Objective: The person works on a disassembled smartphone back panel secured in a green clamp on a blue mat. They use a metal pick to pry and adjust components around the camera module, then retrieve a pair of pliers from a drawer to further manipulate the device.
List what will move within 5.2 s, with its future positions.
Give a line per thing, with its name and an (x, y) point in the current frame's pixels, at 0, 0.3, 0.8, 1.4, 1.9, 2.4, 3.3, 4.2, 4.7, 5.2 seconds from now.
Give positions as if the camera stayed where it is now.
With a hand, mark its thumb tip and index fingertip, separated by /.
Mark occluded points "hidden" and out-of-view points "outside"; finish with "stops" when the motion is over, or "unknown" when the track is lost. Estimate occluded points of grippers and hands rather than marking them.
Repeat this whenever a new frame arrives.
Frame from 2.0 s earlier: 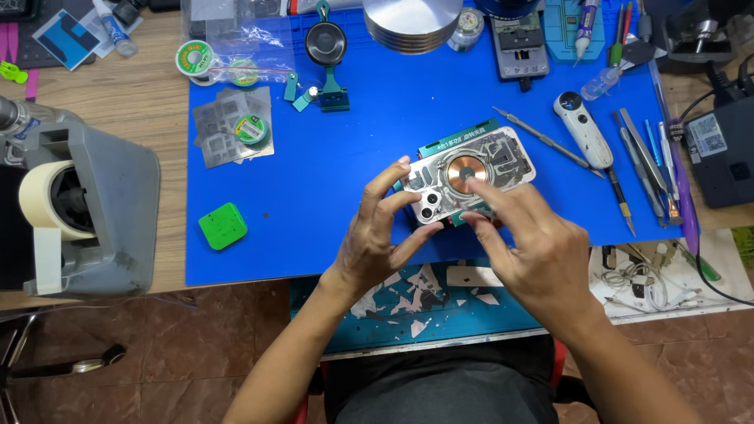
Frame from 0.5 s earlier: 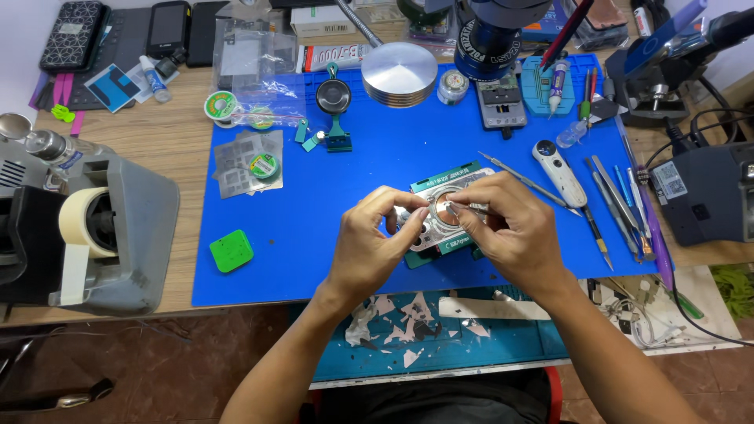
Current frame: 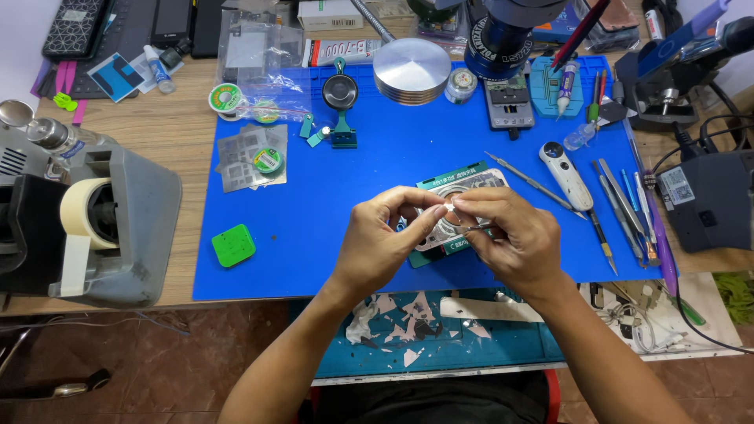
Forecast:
thin metal pry pick: (479, 227) (475, 231) (472, 217) (466, 289) (460, 232) (459, 304) (460, 235) (457, 234) (459, 218) (463, 207)
small pale glass shard: (449, 207) (447, 207) (446, 207) (420, 217) (430, 232) (407, 212) (431, 226) (431, 225) (430, 216) (430, 201)
left hand: (446, 212)/(448, 201) (444, 209)/(440, 188) (443, 209)/(434, 182) (419, 218)/(414, 189) (431, 235)/(427, 199) (403, 214)/(393, 192) (430, 230)/(415, 207) (429, 228)/(416, 213) (427, 218)/(413, 200) (432, 208)/(418, 203)
right hand: (456, 209)/(457, 206) (448, 213)/(449, 210) (456, 207)/(454, 203) (477, 294)/(444, 277) (441, 239)/(431, 232) (449, 315)/(446, 303) (437, 234)/(436, 223) (437, 229)/(439, 226) (441, 206)/(431, 213) (439, 203)/(442, 199)

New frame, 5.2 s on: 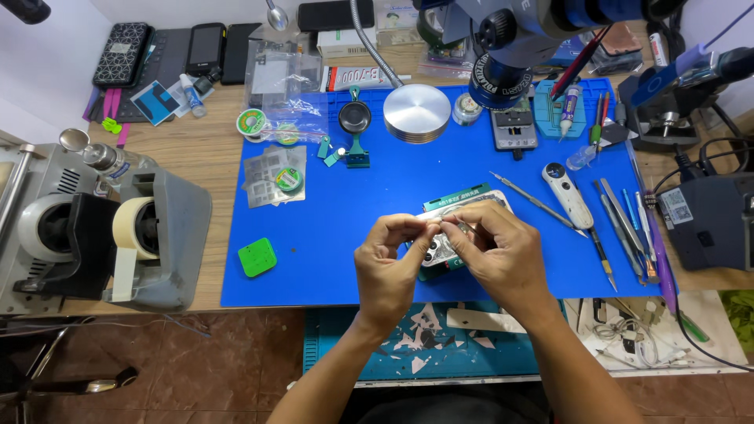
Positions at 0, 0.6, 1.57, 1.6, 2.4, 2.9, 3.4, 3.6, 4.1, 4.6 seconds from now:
thin metal pry pick: (464, 228) (471, 225) (456, 226) (456, 226) (449, 241) (441, 247) (441, 242) (445, 241) (449, 235) (442, 235)
small pale glass shard: (435, 223) (431, 214) (429, 222) (429, 222) (423, 228) (421, 226) (422, 224) (422, 228) (429, 237) (424, 240)
left hand: (436, 229)/(424, 224) (431, 222)/(432, 212) (427, 227)/(431, 216) (427, 228)/(431, 216) (426, 232)/(428, 228) (426, 228)/(428, 228) (425, 226)/(427, 225) (426, 232)/(426, 230) (430, 239)/(428, 237) (426, 239)/(420, 241)
right hand: (443, 225)/(445, 221) (449, 222)/(451, 219) (439, 221)/(433, 222) (439, 221)/(432, 222) (429, 235)/(426, 225) (429, 230)/(425, 224) (425, 226)/(422, 223) (426, 232)/(425, 229) (431, 236)/(435, 238) (427, 238)/(428, 243)

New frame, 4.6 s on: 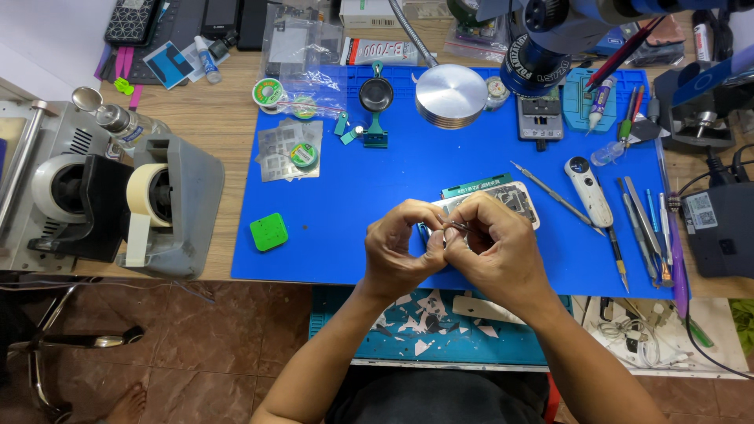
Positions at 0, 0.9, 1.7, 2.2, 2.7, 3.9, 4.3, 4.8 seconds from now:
thin metal pry pick: (463, 225) (470, 215) (474, 212) (468, 216) (466, 218) (452, 326) (459, 334) (473, 331)
small pale glass shard: (444, 228) (447, 218) (448, 214) (449, 224) (453, 231) (405, 153) hidden hidden
left hand: (447, 228)/(440, 229) (438, 223)/(445, 215) (437, 212)/(452, 214) (447, 223)/(451, 223) (446, 227)/(454, 233) (404, 147)/(406, 150) (430, 135)/(427, 121) (433, 121)/(440, 101)
right hand: (447, 226)/(448, 232) (450, 220)/(452, 222) (447, 213)/(448, 222) (443, 225)/(448, 230) (471, 208)/(466, 212) (458, 330)/(442, 309) (445, 333)/(467, 339) (463, 331)/(476, 336)

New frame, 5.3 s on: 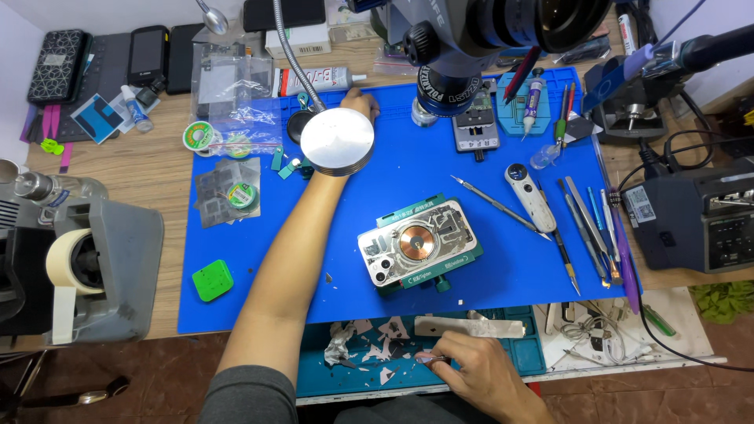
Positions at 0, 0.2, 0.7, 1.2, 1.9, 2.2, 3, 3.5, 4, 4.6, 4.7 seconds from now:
thin metal pry pick: (436, 357) (436, 357) (434, 355) (434, 355) (434, 359) (434, 360) (436, 291) (428, 273) hidden hidden hidden
left hand: (374, 109)/(375, 110) (370, 110)/(375, 111) (368, 113)/(378, 114) (348, 106)/(349, 109) (367, 131)/(371, 110) (368, 134)/(369, 114) (305, 237)/(301, 234) (383, 296)/(359, 237) (397, 282)/(357, 227) stops
right hand: (423, 358)/(437, 363) (423, 356)/(439, 362) (422, 354)/(438, 359) (423, 355)/(438, 360) (419, 360)/(433, 364) (420, 362)/(434, 365) (445, 302)/(428, 278) (432, 292)/(409, 269) (425, 289)/(405, 270) (419, 289)/(404, 268) (425, 294)/(405, 267)

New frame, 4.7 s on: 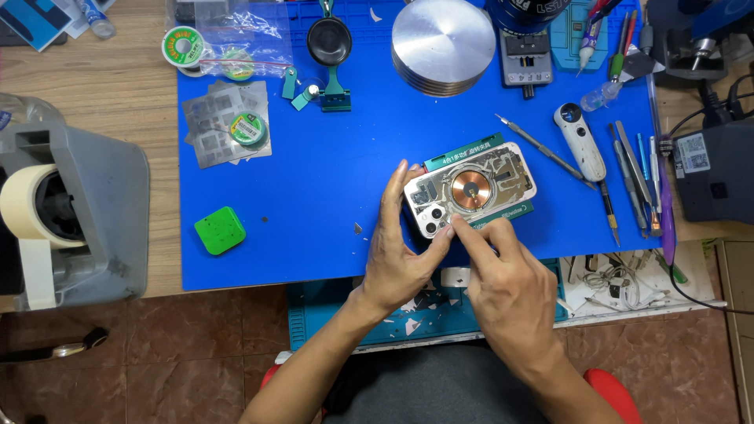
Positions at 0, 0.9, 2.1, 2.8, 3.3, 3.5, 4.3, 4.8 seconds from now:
thin metal pry pick: hidden hidden (486, 207) (485, 287) (502, 258) (477, 252) (568, 257) (512, 302)
left hand: (450, 229)/(403, 165) (450, 225)/(420, 173) (435, 202)/(430, 198) (433, 208)/(431, 205) (333, 211)/(319, 157) (444, 269)/(400, 178) (381, 267)/(385, 245) (465, 314)/(462, 304)
right hand: (477, 245)/(458, 215) (468, 236)/(458, 215) (471, 217)/(470, 192) (481, 293)/(469, 279) (497, 270)/(486, 242) (484, 266)/(468, 240) (577, 259)/(585, 252) (592, 315)/(584, 262)

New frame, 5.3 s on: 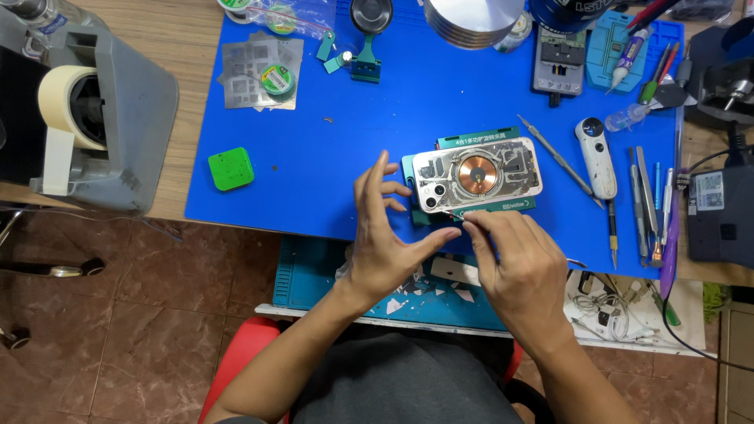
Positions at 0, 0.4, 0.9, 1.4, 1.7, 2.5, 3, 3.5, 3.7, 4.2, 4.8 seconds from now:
thin metal pry pick: (518, 240) (518, 237) (517, 232) (513, 232) (512, 234) (508, 235) stops
left hand: (454, 234)/(389, 158) (451, 221)/(414, 150) (448, 221)/(413, 150) (449, 222)/(417, 149) stops
right hand: (467, 228)/(468, 218) (462, 218)/(459, 216) (467, 219)/(454, 213) (465, 218)/(452, 210) (463, 217)/(451, 209) (466, 221)/(448, 211) (467, 220)/(449, 210) (457, 222)/(451, 206) (461, 226)/(453, 208) (458, 220)/(450, 208) (461, 215)/(447, 214)

